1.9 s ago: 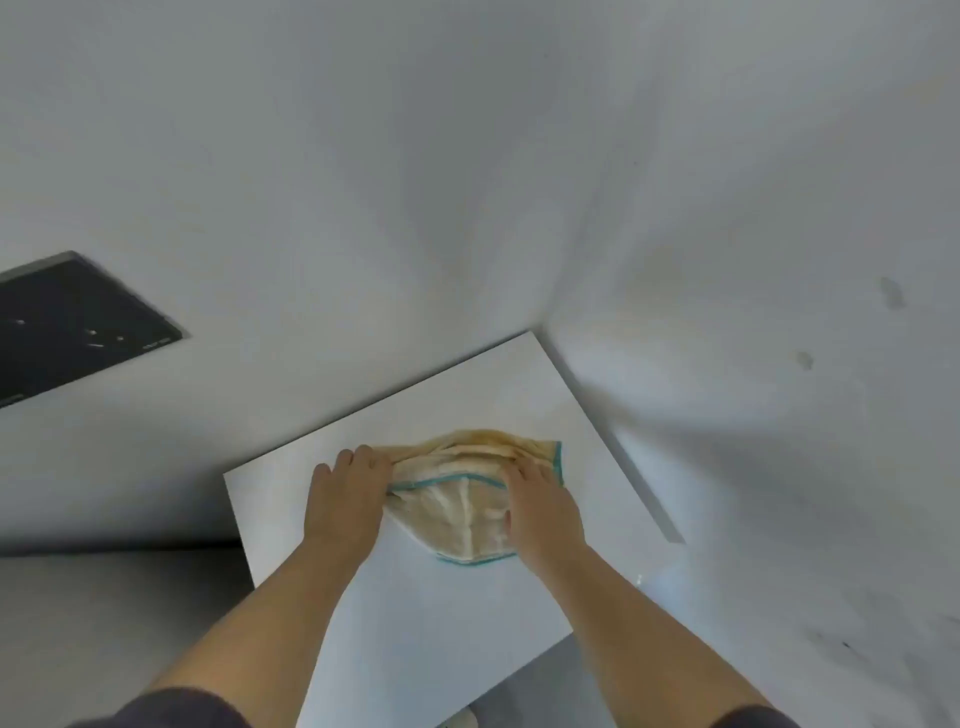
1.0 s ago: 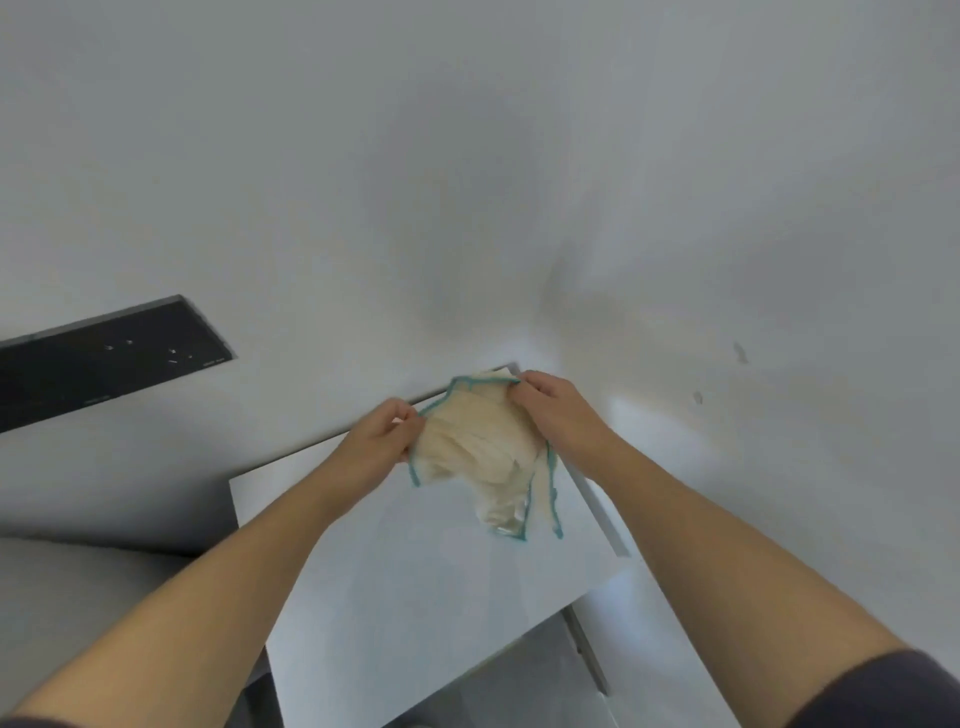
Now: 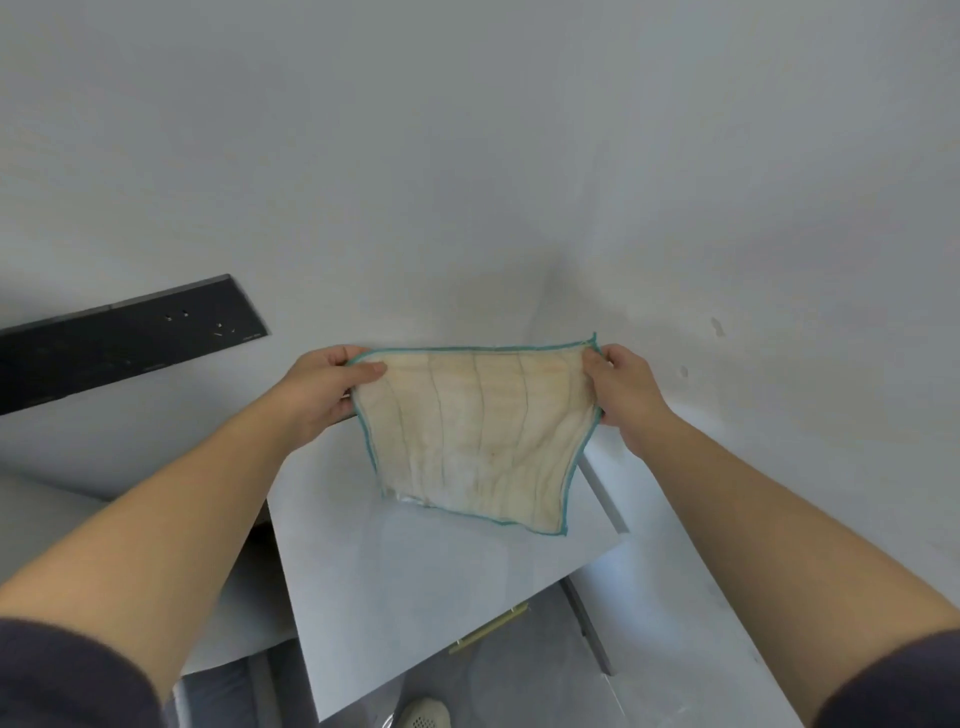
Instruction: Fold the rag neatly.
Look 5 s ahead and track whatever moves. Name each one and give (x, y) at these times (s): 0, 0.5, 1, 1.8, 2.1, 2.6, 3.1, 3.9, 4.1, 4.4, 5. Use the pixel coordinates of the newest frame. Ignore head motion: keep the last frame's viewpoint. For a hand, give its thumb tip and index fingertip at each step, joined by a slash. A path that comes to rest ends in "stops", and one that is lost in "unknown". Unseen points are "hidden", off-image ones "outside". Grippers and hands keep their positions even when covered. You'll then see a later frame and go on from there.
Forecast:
beige rag with teal edging: (477, 431) (466, 424) (453, 505) (453, 534) (454, 530) (460, 488) (460, 474) (453, 495) (448, 496) stops
left hand: (384, 368)/(385, 360) (379, 444)/(384, 435) (371, 559)/(377, 554) (375, 535)/(365, 529) (387, 516)/(380, 519) (365, 476)/(372, 461) (351, 443)/(352, 453) (448, 464)/(446, 471) (449, 465)/(448, 472) (435, 466)/(454, 471) (394, 466)/(416, 434)
right hand: (588, 348)/(586, 371) (554, 422)/(556, 433) (550, 563)/(553, 572) (539, 541)/(541, 533) (541, 528)/(540, 530) (552, 493)/(540, 474) (561, 447)/(562, 462) (459, 466)/(454, 467) (459, 463)/(449, 467) stops

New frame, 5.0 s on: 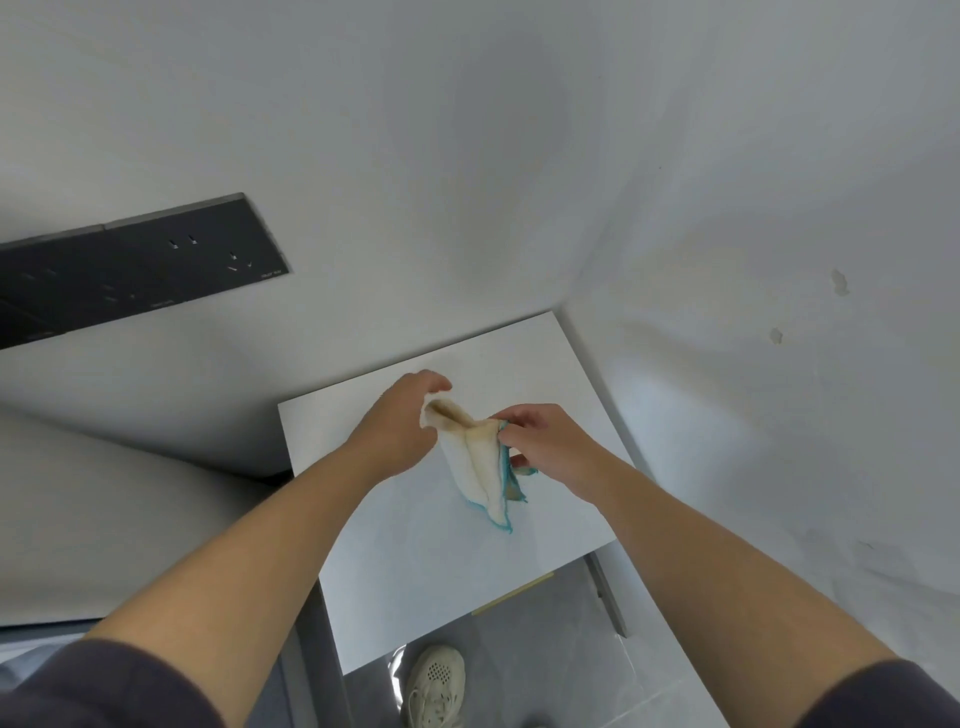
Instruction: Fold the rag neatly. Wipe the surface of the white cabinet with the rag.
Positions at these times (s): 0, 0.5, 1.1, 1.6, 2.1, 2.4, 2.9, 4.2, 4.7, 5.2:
beige rag with teal edging: (480, 458) (492, 431) (626, 349) hidden hidden hidden hidden hidden hidden hidden
left hand: (424, 426)/(449, 392) (460, 370)/(464, 375) (519, 204)/(555, 221) unknown
right hand: (499, 435)/(479, 433) (553, 367)/(529, 366) (787, 195)/(719, 234) unknown

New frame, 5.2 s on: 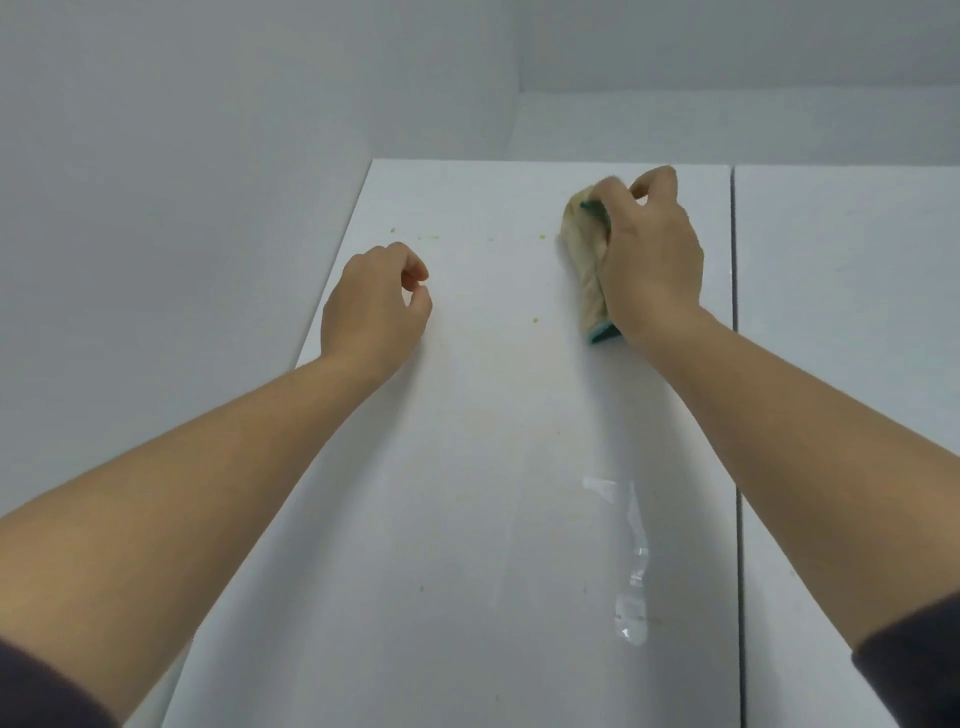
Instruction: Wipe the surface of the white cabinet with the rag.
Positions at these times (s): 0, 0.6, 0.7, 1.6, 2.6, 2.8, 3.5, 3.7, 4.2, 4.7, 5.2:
beige rag with teal edging: (588, 258) (603, 210) (613, 198) (609, 165) (376, 197) (378, 231) (601, 211) (653, 220) (646, 234) (441, 208) (362, 232)
left hand: (414, 282)/(420, 273) (365, 259)/(377, 236) (355, 251)/(372, 222) (330, 239)/(343, 178) (328, 241)/(334, 168) (324, 243)/(332, 167) (322, 252)/(328, 178) (320, 259)/(328, 185) (317, 270)/(334, 207) (316, 273)/(324, 197) (309, 274)/(322, 199)
right hand: (625, 217)/(611, 192) (637, 238)/(628, 186) (648, 223)/(643, 171) (613, 203)/(623, 135) (398, 203)/(368, 198) (403, 232)/(357, 222) (634, 242)/(611, 181) (685, 250)/(674, 190) (657, 285)/(674, 210) (471, 242)/(451, 188) (399, 243)/(355, 220)

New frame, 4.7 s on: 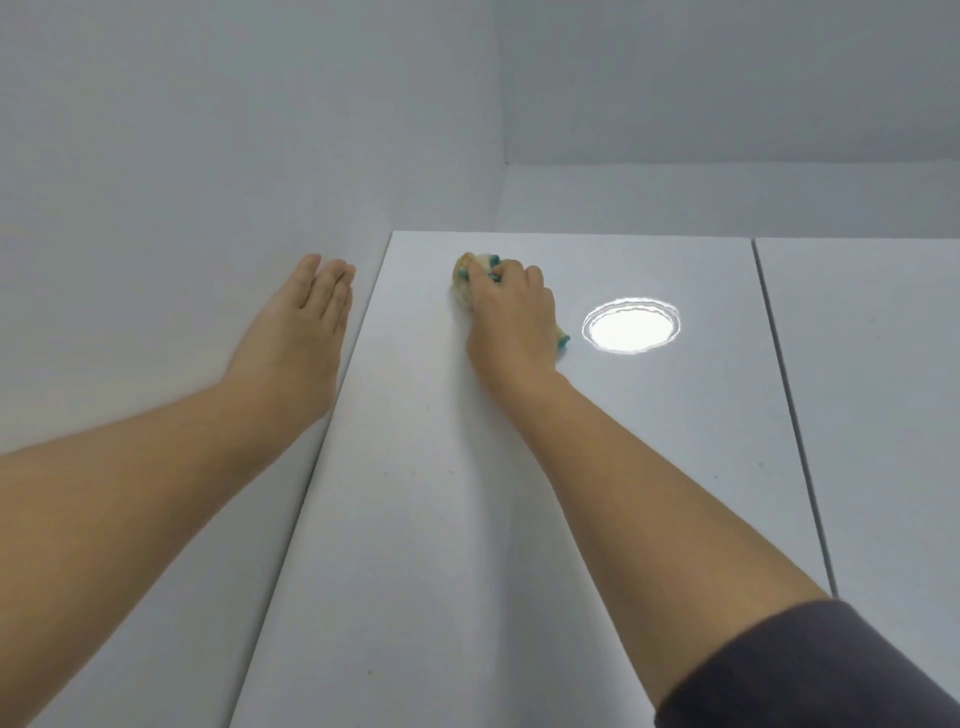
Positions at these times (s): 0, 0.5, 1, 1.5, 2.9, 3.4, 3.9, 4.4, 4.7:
beige rag with teal edging: (471, 281) (387, 305) (388, 389) (449, 315) (553, 360) (624, 346) (668, 407) (688, 440) (675, 520)
left hand: (343, 350)/(354, 273) (337, 353)/(353, 276) (332, 356)/(347, 279) (329, 361)/(349, 286) (426, 354)/(453, 324) (443, 349)/(454, 328) (445, 347)/(456, 329) (431, 352)/(450, 332) (431, 350)/(450, 332)
right hand: (502, 314)/(480, 260) (426, 316)/(379, 293) (445, 394)/(380, 374) (468, 325)/(450, 300) (575, 371)/(542, 352) (664, 354)/(626, 330) (707, 397)/(667, 386) (726, 446)/(685, 420) (717, 507)/(673, 500)

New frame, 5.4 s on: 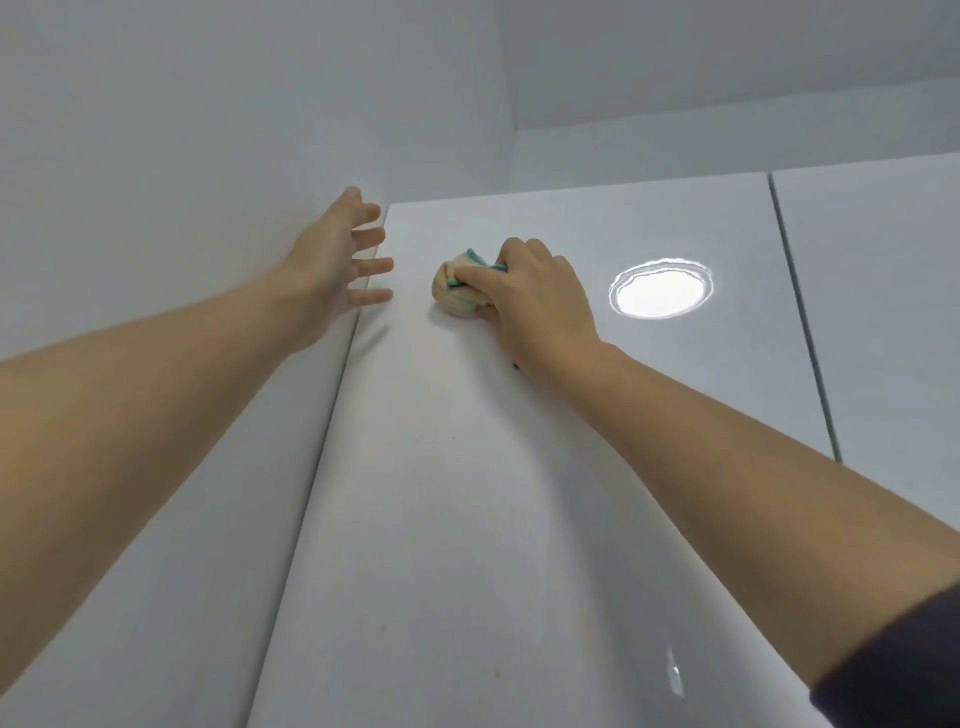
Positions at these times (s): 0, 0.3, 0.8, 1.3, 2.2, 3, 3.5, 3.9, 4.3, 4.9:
beige rag with teal edging: (462, 288) (441, 290) (382, 275) (345, 405) (423, 451) (542, 383) (638, 371) (702, 362) (697, 561) (580, 432)
left hand: (357, 196)/(381, 214) (368, 189)/(389, 210) (351, 158)/(353, 182) (382, 239)/(376, 229) (416, 348)/(404, 307) (463, 375)/(435, 298) (520, 384)/(499, 299) (513, 404)/(504, 313) (505, 410)/(501, 318) (498, 397)/(499, 317)
right hand: (501, 299)/(465, 275) (468, 302)/(446, 277) (417, 281)/(388, 263) (409, 434)/(357, 414) (461, 459)/(418, 449) (590, 385)/(539, 371) (691, 377)/(646, 353) (762, 368)/(715, 344) (751, 558)/(702, 545) (636, 439)/(584, 409)

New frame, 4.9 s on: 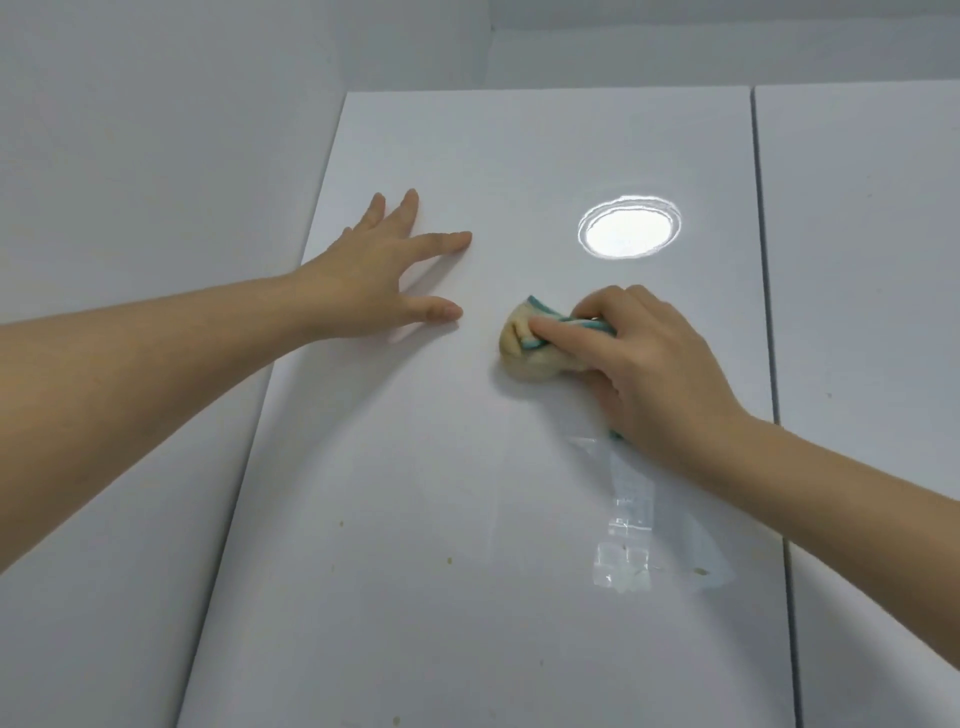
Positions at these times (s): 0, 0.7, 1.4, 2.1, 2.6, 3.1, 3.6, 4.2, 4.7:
beige rag with teal edging: (542, 344) (404, 404) (303, 334) (309, 373) (361, 454) (464, 513) (556, 422) (624, 501) (591, 608)
left hand: (461, 308)/(466, 226) (402, 261)/(388, 194) (385, 233)/(386, 199) (391, 254)/(386, 200) (403, 293)/(380, 211) (446, 368)/(427, 272) (454, 384)/(425, 271) (453, 398)/(425, 276) (454, 400)/(425, 278)
right hand: (594, 352)/(546, 321) (471, 421)/(414, 393) (374, 350)/(332, 326) (369, 378)/(331, 367) (434, 455)/(381, 443) (536, 503)/(468, 491) (616, 426)/(559, 401) (679, 508)/(622, 485) (646, 586)/(591, 572)

